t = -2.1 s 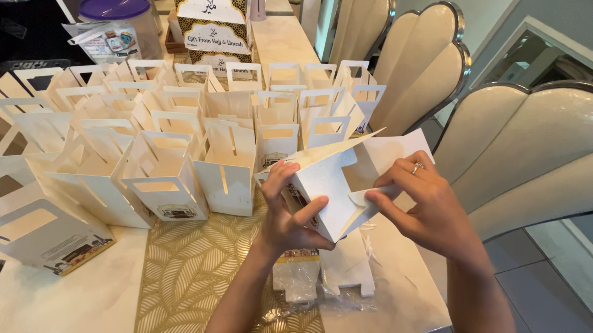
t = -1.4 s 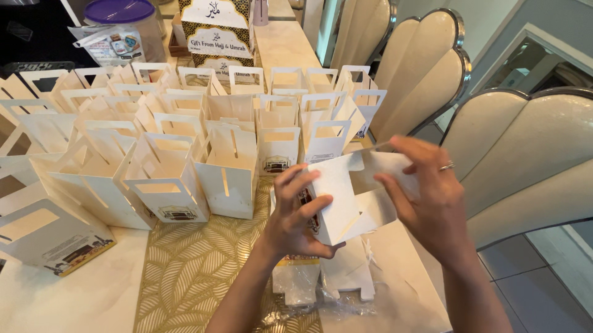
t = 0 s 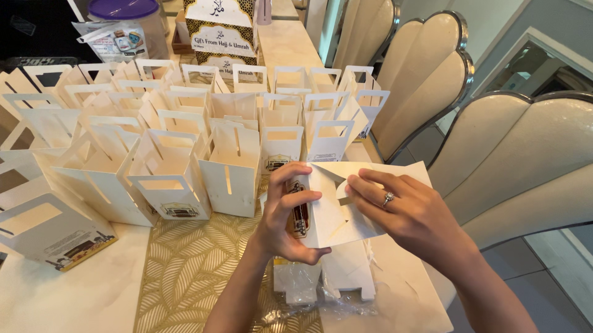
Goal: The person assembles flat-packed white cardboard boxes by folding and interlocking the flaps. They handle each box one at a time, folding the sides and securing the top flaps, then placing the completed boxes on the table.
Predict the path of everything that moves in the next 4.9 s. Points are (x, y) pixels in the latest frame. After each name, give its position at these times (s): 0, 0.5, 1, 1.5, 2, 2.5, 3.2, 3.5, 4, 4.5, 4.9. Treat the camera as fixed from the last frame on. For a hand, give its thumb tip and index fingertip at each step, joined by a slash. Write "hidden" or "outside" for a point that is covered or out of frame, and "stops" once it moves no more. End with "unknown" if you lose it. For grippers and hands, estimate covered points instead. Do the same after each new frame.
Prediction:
white cardboard gift box: (338, 205) (337, 206) (337, 219) (342, 200) (340, 200) (341, 197) (349, 202) (345, 203) (344, 208) stops
left hand: (329, 249)/(316, 195) (327, 253)/(316, 197) (301, 222)/(315, 171) (343, 221)/(301, 147) (344, 231)/(313, 155) (334, 230)/(307, 162) (329, 251)/(341, 184) (328, 248)/(347, 189) (326, 254)/(348, 198) stops
right hand: (371, 208)/(357, 192) (372, 226)/(354, 211) (388, 200)/(381, 198) (383, 174)/(384, 174) (346, 209)/(349, 206) (363, 211)/(372, 209) (370, 187)/(367, 178) (358, 190)/(356, 183) (358, 193)/(361, 188) stops

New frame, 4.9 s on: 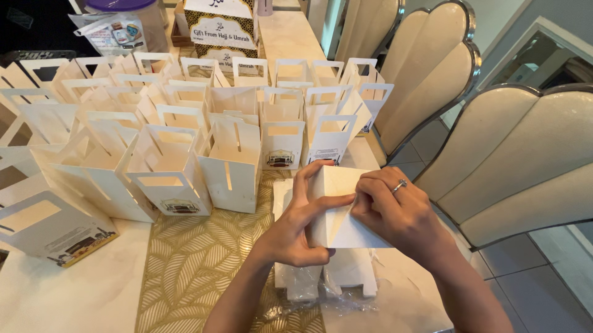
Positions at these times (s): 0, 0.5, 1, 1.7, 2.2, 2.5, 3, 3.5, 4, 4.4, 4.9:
white cardboard gift box: (345, 209) (345, 207) (342, 206) (343, 206) (344, 207) (344, 205) (346, 200) (325, 235) (312, 242) stops
left hand: (327, 256)/(351, 202) (327, 257)/(349, 199) (326, 253)/(348, 198) (325, 252)/(347, 195) (330, 258)/(353, 203) (328, 252)/(351, 196) (322, 246)/(343, 194) (324, 215)/(323, 209) (315, 221)/(321, 211) (310, 217)/(313, 208) (309, 217)/(313, 208)
right hand: (361, 191)/(364, 188) (361, 196)/(366, 188) (357, 192)/(364, 189) (361, 201)/(365, 191) (365, 197)/(371, 192) (370, 194)/(379, 191) (387, 192)/(385, 181) (355, 207)/(355, 195) (332, 214)/(331, 205) (326, 221)/(321, 201) (334, 210)/(331, 200)

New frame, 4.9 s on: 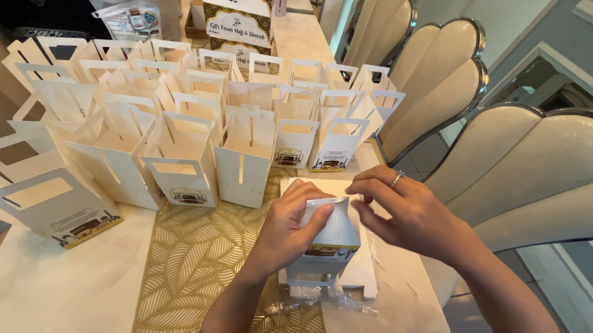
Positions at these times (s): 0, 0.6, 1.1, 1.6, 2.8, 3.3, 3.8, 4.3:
white cardboard gift box: (329, 237) (332, 237) (343, 240) (356, 217) (351, 183) (346, 178) (344, 178) (345, 171)
left hand: (330, 209)/(334, 201) (324, 205)/(332, 202) (330, 210)/(352, 200) (349, 251)/(329, 152) (351, 231)/(343, 196) (351, 225)/(344, 202) (355, 225)/(349, 203) (357, 225)/(355, 210)
right hand: (355, 204)/(354, 194) (400, 186)/(402, 182) (387, 216)/(393, 213) (404, 213)/(401, 211) (390, 203)/(393, 211) (378, 207)/(397, 217) (377, 206)/(385, 189) (375, 198)/(387, 188)

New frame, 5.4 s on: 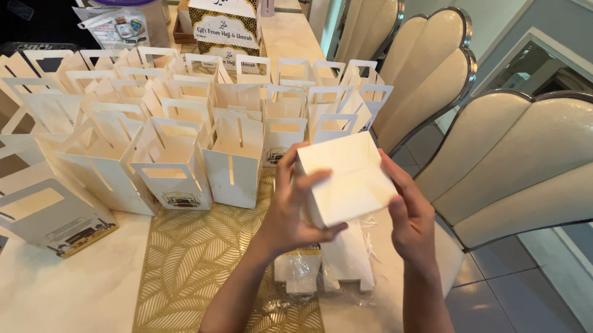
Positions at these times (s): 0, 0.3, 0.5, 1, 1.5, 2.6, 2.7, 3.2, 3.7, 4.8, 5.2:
white cardboard gift box: (345, 180) (323, 231) (305, 231) (205, 224) (165, 247) (111, 220) stops
white cardboard gift box: (332, 257) (332, 257) (332, 257) (332, 257) (332, 257) (332, 257) (332, 257) (332, 257) (337, 229) (410, 203) (351, 221)
left hand: (341, 231)/(324, 173) (258, 174)/(301, 173) (234, 199)/(277, 197) (171, 264)/(169, 264) (91, 289)/(117, 255) (241, 255)/(234, 236) (286, 259)/(286, 241) (345, 253)/(334, 224) (352, 287)/(332, 224) (325, 218)/(330, 223) (306, 209)/(317, 205)
right hand: (395, 195)/(387, 161) (423, 243)/(367, 180) (358, 272)/(332, 192) (233, 263)/(229, 219) (181, 254)/(176, 231) (258, 227)/(254, 223) (303, 220)/(300, 215) (349, 229)/(363, 226) (341, 227)/(363, 225) (437, 210)/(432, 212) (368, 218)/(360, 220)

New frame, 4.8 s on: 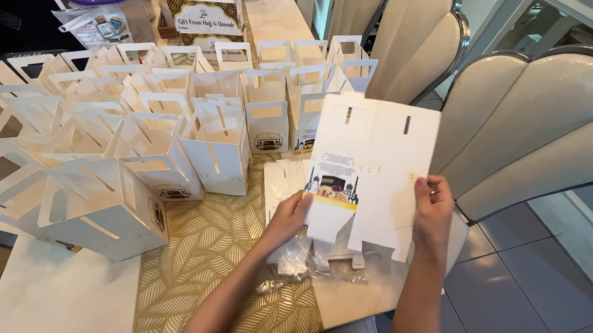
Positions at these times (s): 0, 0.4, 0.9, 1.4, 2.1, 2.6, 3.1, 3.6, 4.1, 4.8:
white cardboard gift box: (371, 174) (319, 195) (313, 191) (183, 122) (330, 149) (331, 128) (310, 143) (333, 135) (323, 137) (326, 133)
flat white cardboard box: hidden hidden (335, 250) (309, 210) stops
left hand: (310, 198)/(318, 203) (286, 190)/(298, 185) (289, 194)/(292, 180) (186, 186)/(185, 169) (311, 149)/(299, 128) (303, 131)/(313, 147) (304, 129)/(324, 130) (292, 134)/(318, 136) (288, 141)/(316, 133) (304, 173)/(308, 113)
right hand: (421, 181)/(416, 185) (356, 195)/(348, 197) (355, 194)/(349, 193) (339, 203)/(351, 188) (373, 158)/(355, 114) (351, 130)/(346, 141) (341, 121)/(337, 121) (340, 136)/(343, 114) (326, 140)/(331, 116) (325, 147)/(328, 139)

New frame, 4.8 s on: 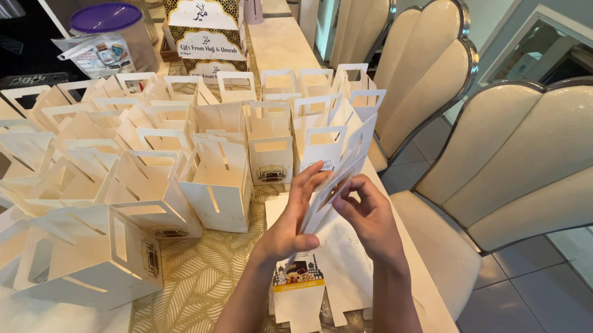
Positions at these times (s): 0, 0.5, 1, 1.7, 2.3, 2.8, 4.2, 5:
white cardboard gift box: (335, 180) (335, 213) (334, 186) (317, 191) (339, 162) (298, 162) (338, 190) (331, 205)
left hand: (315, 243)/(317, 165) (314, 277)/(314, 170) (313, 244)/(265, 152) (308, 233)/(233, 166) (277, 172)/(284, 169) (268, 176)/(290, 158) (331, 245)/(273, 159) (340, 259)/(296, 169)
right hand: (335, 201)/(338, 192) (340, 228)/(337, 211) (347, 220)/(358, 209) (353, 262)/(378, 151) (395, 178)/(384, 166) (346, 198)/(344, 167) (443, 198)/(414, 183) (370, 211)/(372, 221)

